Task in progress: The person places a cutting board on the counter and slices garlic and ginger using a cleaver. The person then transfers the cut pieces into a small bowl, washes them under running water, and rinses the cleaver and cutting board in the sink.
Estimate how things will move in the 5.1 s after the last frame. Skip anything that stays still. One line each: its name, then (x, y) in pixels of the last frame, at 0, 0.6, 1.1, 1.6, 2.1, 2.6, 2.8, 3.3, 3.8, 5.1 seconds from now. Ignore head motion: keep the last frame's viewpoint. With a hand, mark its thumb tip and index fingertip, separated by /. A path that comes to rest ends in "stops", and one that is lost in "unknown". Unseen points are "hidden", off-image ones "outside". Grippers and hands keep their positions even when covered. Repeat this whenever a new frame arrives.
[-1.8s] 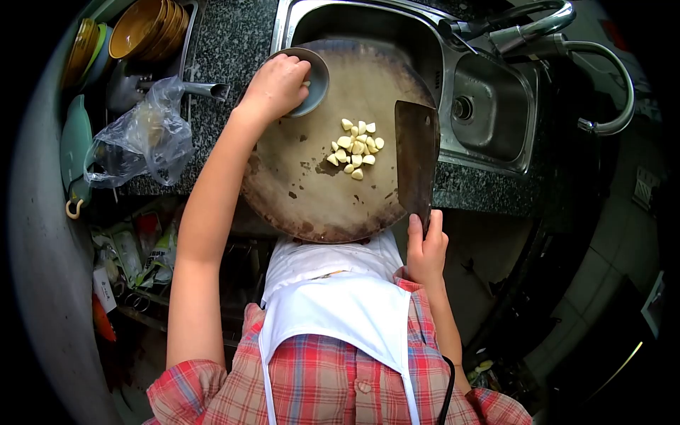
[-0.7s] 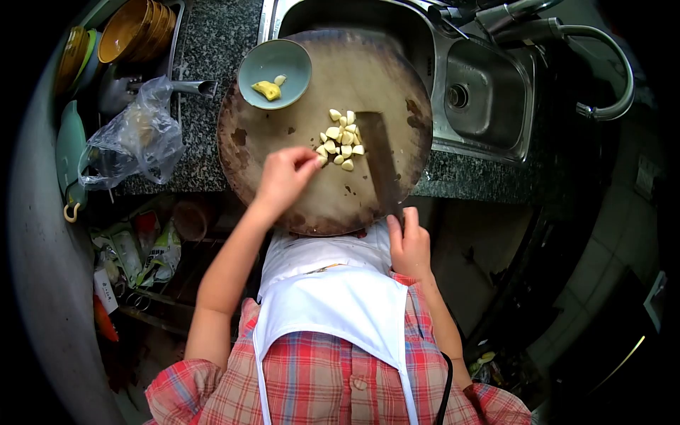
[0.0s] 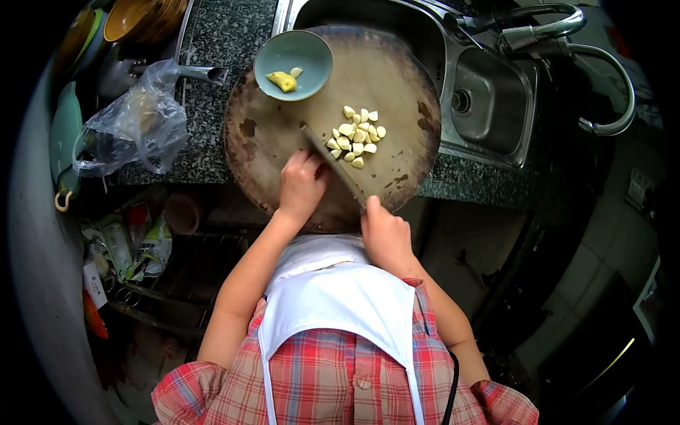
metal cleaver: (337, 168) (406, 151) (382, 156) (405, 150) (343, 165) (359, 154) (349, 159) (346, 171) (342, 164) (323, 150)
yellow peeled ginger: (282, 81) (282, 81) (282, 81) (289, 84) (257, 100) (297, 127) (311, 136) (340, 157) (341, 158) (341, 152)
peeled garlic clove: (295, 72) (310, 123) (320, 157) hidden hidden hidden hidden hidden hidden hidden
left hand: (321, 167)/(323, 161) (293, 73)/(290, 69) (315, 156)/(313, 153) (279, 84)/(288, 75) (259, 111)/(260, 87) (333, 170)/(344, 161) (327, 174)/(335, 167) (325, 175)/(333, 170) (323, 172)/(333, 166) (320, 175)/(329, 170)
right hand: (369, 215)/(376, 214) (407, 208)/(412, 208) (394, 211)/(400, 211) (405, 206)/(410, 206) (365, 216)/(375, 215) (382, 206)/(385, 190) (380, 212)/(378, 186) (390, 229)/(385, 199) (385, 216)/(381, 197) (367, 199)/(368, 189)

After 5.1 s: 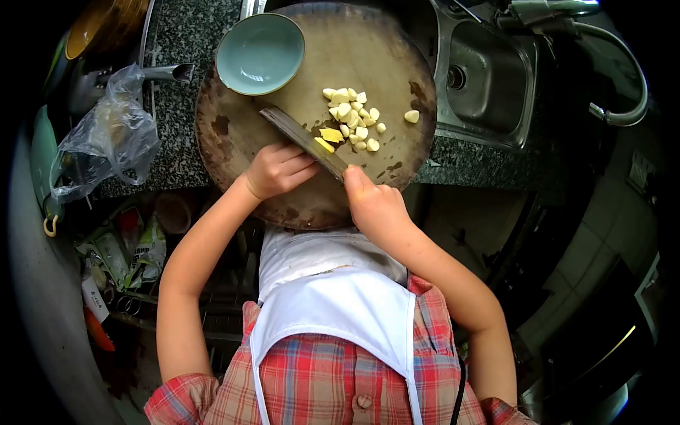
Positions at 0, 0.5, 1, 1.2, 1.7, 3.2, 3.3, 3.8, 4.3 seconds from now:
metal cleaver: (305, 143) (317, 154) (318, 152) (325, 154) (332, 142) (309, 132) (324, 137) (325, 159) (317, 135)
right hand: (358, 194)/(357, 184) (373, 209)/(372, 199) (369, 207)/(369, 198) (375, 214)/(375, 204) (368, 191)/(377, 186) (352, 190)/(353, 182) (359, 192)/(364, 186) (372, 219)/(373, 212) (346, 188)/(356, 185)

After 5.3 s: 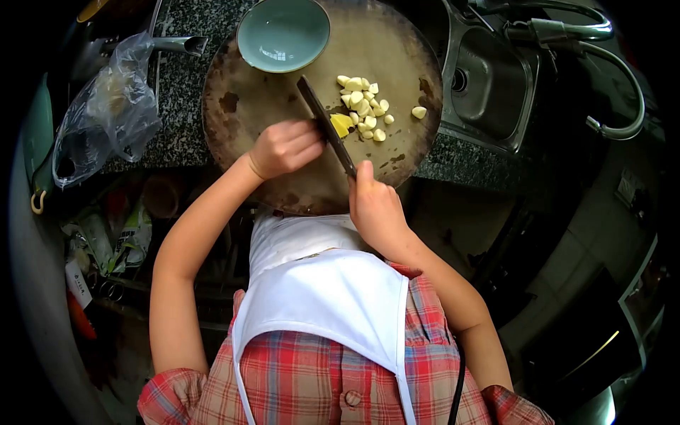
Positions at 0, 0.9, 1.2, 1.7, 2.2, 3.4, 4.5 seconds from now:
metal cleaver: (327, 126) (392, 123) (340, 163) (348, 183) (462, 119) (394, 96) (394, 96)
small blue-green bowl: (283, 34) (283, 34) (283, 34) (283, 34) (284, 32) (467, 27) (481, 75)
yellow peeled ginger: (340, 125) (338, 125) (359, 131) (355, 121) (339, 127) stops
left hand: (313, 146)/(320, 142) (321, 160)/(334, 151) (291, 153)/(285, 111) (359, 119)/(371, 84) (272, 55)/(256, 51) (458, 27)/(442, 16) (475, 74)/(470, 56)
right hand: (352, 185)/(363, 180) (401, 181)/(404, 174) (403, 199)/(396, 172) (404, 210)/(403, 204) (454, 167)/(455, 161) (478, 27)/(479, 38) (504, 104)/(489, 81)

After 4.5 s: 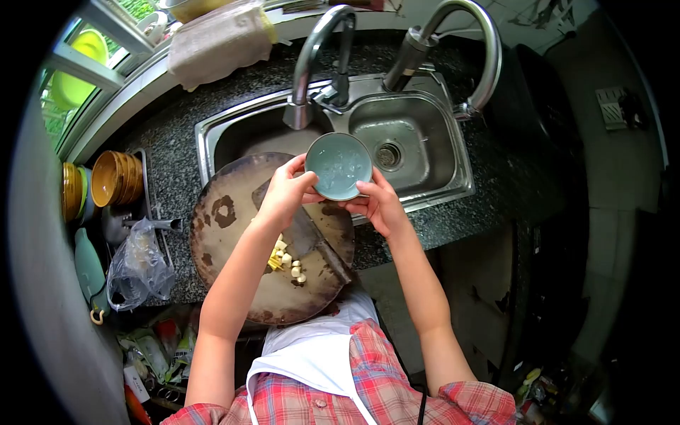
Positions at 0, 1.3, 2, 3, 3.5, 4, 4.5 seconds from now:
metal cleaver: (296, 227) (296, 227) (296, 227) (296, 227) (296, 227) (290, 227) (274, 222)
small blue-green bowl: (339, 166) (395, 154) (379, 164) (228, 246) (214, 225) stops
yellow peeled ginger: (275, 260) (275, 260) (275, 260) (275, 260) (275, 260) (270, 247) (263, 230)
pile of peeled garlic pieces: (288, 258) (288, 258) (288, 258) (288, 258) (288, 258) (268, 236) (275, 222)
left hand: (315, 178)/(318, 159) (239, 283)/(236, 266) (225, 300)/(220, 284) (212, 260)/(216, 244) (199, 238)/(205, 232) (270, 236)/(251, 220) (276, 221)/(261, 203)
right hand: (360, 179)/(354, 163) (411, 166)/(413, 145) (391, 162)/(392, 142) (252, 225)/(249, 210) (305, 243)/(316, 220) (318, 254)/(328, 241) (299, 262)/(309, 251)

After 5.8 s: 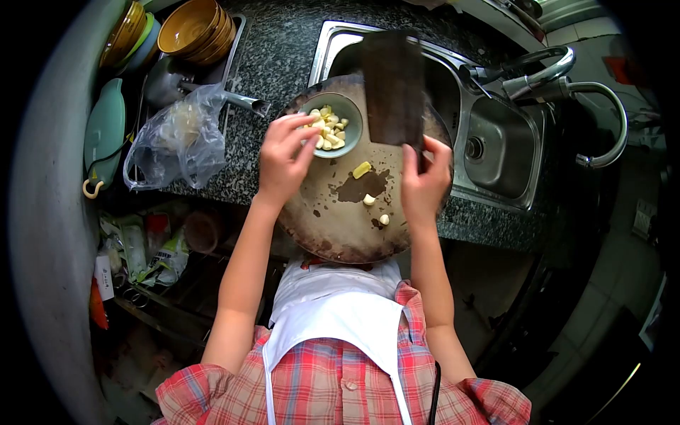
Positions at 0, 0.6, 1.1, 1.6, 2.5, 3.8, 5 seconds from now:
metal cleaver: (394, 90) (408, 223) (384, 184) (402, 188) stops
small blue-green bowl: (329, 125) (329, 125) (329, 125) (329, 125) (466, 117) (458, 110) (474, 125)
yellow peeled ginger: (327, 119) (327, 119) (327, 119) (327, 119) (494, 125) (475, 113) (502, 127)
pile of peeled garlic pieces: (329, 131) (329, 131) (329, 131) (329, 131) (462, 121) (454, 114) (474, 131)
left hand: (318, 142)/(319, 136) (379, 190)/(379, 167) (378, 186)/(392, 164) (311, 113)/(323, 99) (451, 123)/(443, 107) (447, 116)/(445, 103) (461, 129)/(460, 114)
right hand: (408, 150)/(422, 143) (394, 262)/(404, 263) (371, 236)/(385, 232) (400, 233)/(410, 232) (479, 96)/(481, 95) (456, 119)/(461, 101) (506, 134)/(513, 121)

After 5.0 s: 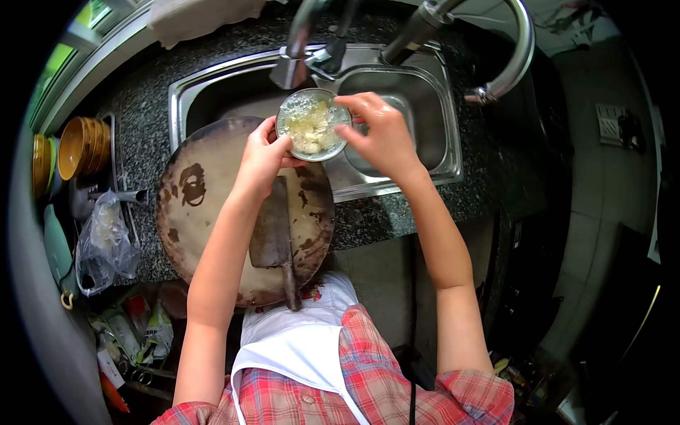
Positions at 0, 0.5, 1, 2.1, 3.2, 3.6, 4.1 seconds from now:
small blue-green bowl: (313, 124) (381, 133) (392, 129) (391, 111) (443, 98) (446, 97) (393, 93)
yellow peeled ginger: (313, 120) (370, 128) (376, 133) hidden hidden hidden hidden
pile of peeled garlic pieces: (311, 132) (372, 137) (379, 130) hidden hidden hidden hidden
left hand: (292, 139)/(293, 120) (361, 142)/(357, 123) (375, 138)/(366, 119) (392, 120)/(372, 87) (439, 123)/(432, 78) (428, 108)/(434, 71) (406, 121)/(373, 80)
right hand: (345, 117)/(350, 96) (380, 138)/(372, 121) (389, 124)/(390, 109) (380, 107)/(375, 90) (407, 99)/(406, 90) (401, 95)/(398, 88) (391, 106)/(379, 99)

